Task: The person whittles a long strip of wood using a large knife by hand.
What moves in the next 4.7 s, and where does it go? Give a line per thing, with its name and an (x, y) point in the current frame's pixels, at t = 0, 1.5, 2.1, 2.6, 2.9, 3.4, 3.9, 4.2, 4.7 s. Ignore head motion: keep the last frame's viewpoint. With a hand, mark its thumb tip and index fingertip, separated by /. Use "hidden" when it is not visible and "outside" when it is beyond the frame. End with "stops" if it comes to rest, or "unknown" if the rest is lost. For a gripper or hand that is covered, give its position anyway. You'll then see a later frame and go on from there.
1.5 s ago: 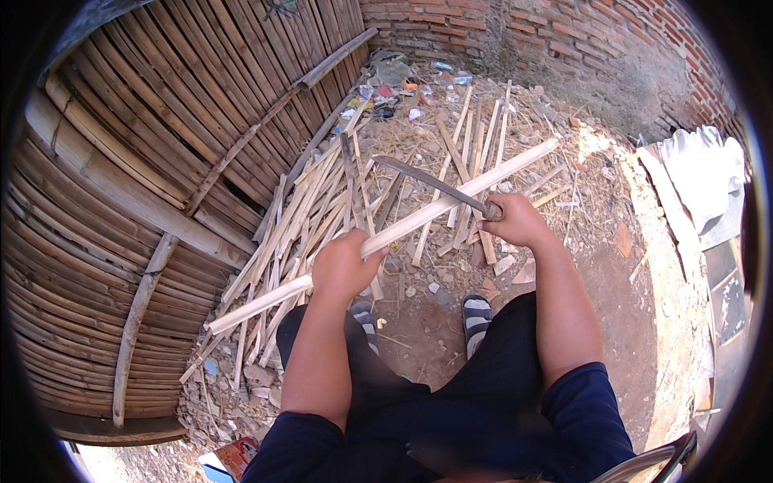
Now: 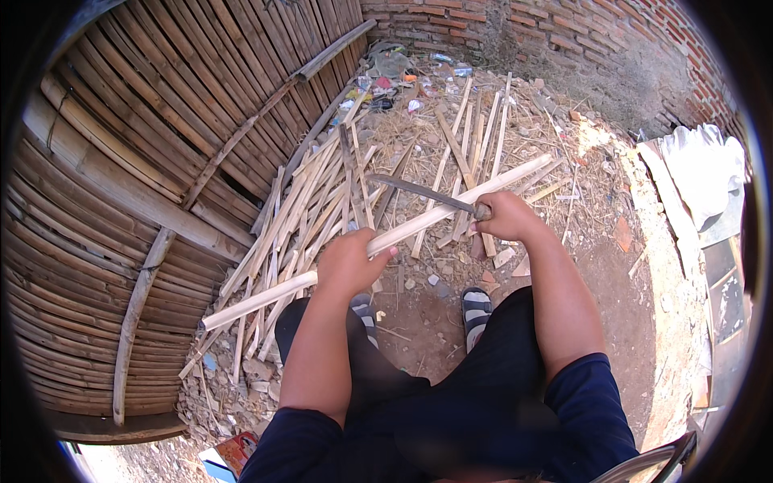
long pale wood strip: (386, 239) (385, 244) (385, 246) (377, 235) (378, 231) (380, 228) stops
large machete-like knife: (431, 193) (431, 198) (420, 211) (427, 196) (439, 170) (459, 153) (437, 166) (407, 206) (435, 171)
left hand: (394, 252)/(373, 245) (397, 257)/(375, 247) (396, 257)/(375, 249) (381, 250)/(359, 248) (377, 246)/(354, 249) (384, 241)/(360, 243) stops
right hand: (476, 230)/(480, 210) (475, 234)/(476, 210) (473, 240)/(471, 220) (478, 229)/(484, 210) (481, 215)/(489, 200) (488, 204)/(499, 195) (475, 214)/(485, 201) (464, 234)/(469, 220) (479, 216)/(487, 204)

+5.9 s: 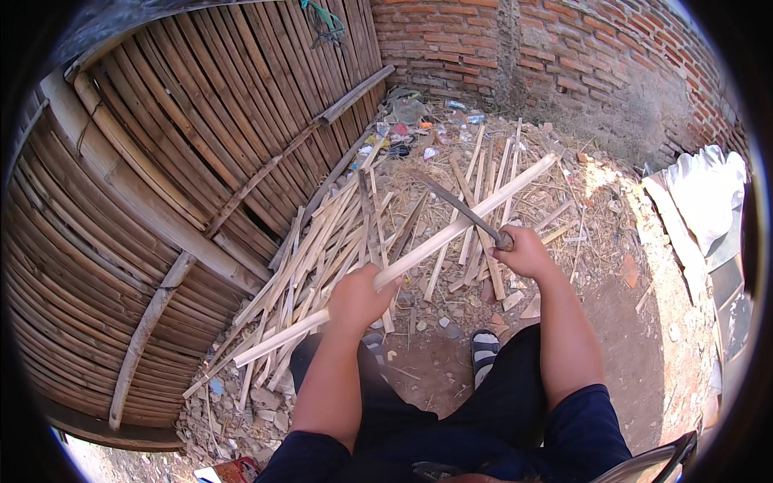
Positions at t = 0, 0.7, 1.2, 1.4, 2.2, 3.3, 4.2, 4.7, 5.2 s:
large machete-like knife: (466, 210) (447, 225) (436, 229) (435, 233) (436, 234) (451, 221) (432, 235) (449, 223) (445, 225)
right hand: (490, 255)/(498, 239) (483, 263)/(488, 245) (477, 268)/(483, 249) (477, 269)/(482, 251) (483, 264)/(487, 249) (487, 260)/(493, 246) (476, 269)/(482, 253) (485, 263)/(492, 248) (483, 264)/(488, 244)

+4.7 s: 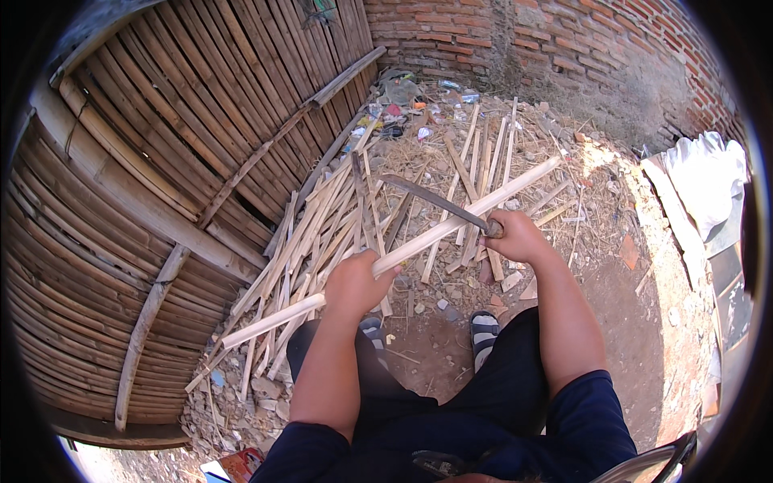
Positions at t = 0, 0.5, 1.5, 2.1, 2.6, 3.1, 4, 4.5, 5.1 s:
large machete-like knife: (444, 203) (441, 205) (436, 216) (436, 219) (441, 219) (441, 212) (457, 200) stops

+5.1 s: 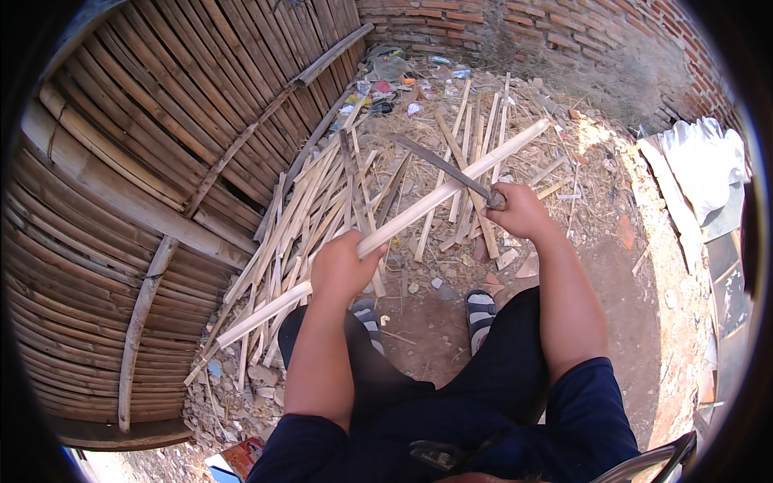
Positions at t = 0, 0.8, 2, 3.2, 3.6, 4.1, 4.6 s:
large machete-like knife: (452, 170) (413, 200) (434, 172) (461, 158) (419, 194) (417, 198) (450, 170)
right hand: (483, 212)/(494, 199) (467, 233)/(473, 218) (480, 218)/(487, 205) (491, 208)/(501, 198) (471, 226)/(476, 213) (468, 230)/(476, 215) (486, 214)/(493, 198)

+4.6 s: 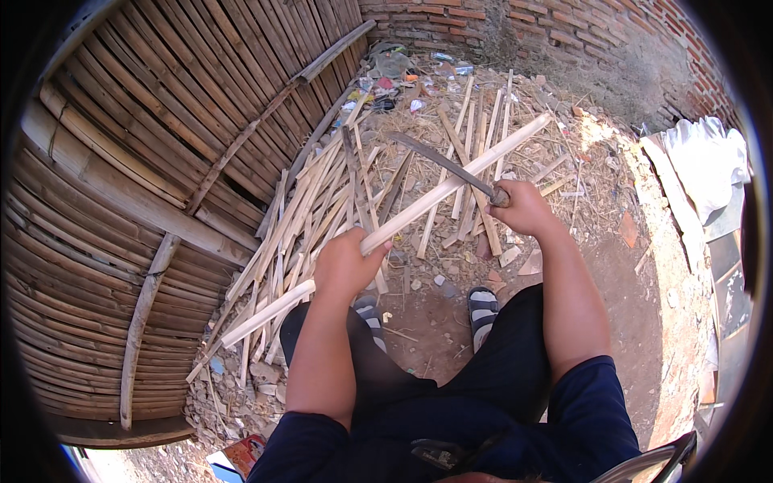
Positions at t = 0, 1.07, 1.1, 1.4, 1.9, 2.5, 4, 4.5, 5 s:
large machete-like knife: (452, 167) (413, 196) (422, 189) (447, 167) (439, 174) (434, 182) stops
right hand: (488, 211)/(496, 195) (471, 225)/(477, 211) (474, 221)/(479, 208) (488, 210)/(494, 197) (481, 217)/(491, 203) (477, 223)/(485, 206) stops

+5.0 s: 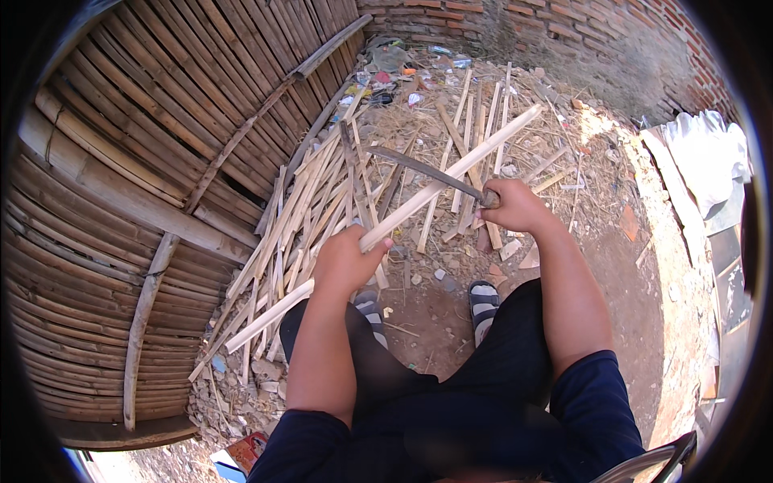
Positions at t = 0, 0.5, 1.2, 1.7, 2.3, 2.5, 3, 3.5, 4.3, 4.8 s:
long pale wood strip: (384, 228) (382, 229) (373, 218) (384, 216) (386, 214) (386, 216) (384, 212) (384, 210) (384, 216) (388, 208)
large machete-like knife: (435, 173) (429, 179) (427, 186) (446, 157) (448, 154) (453, 158) (464, 139) (472, 130) (405, 207) (426, 174)
left hand: (391, 243)/(366, 244) (390, 244)/(365, 244) (370, 241)/(348, 245) (379, 238)/(358, 242) (382, 235)/(358, 239) (383, 237)/(360, 238) (381, 233)/(359, 234) stops
right hand: (479, 217)/(486, 198) (475, 221)/(484, 204) (478, 223)/(486, 209) (490, 203)/(498, 192) (488, 203)/(498, 190) (490, 203)/(499, 191) (492, 194)/(499, 183) (496, 187)/(506, 176) (471, 227)/(474, 212) (482, 209)/(486, 196)

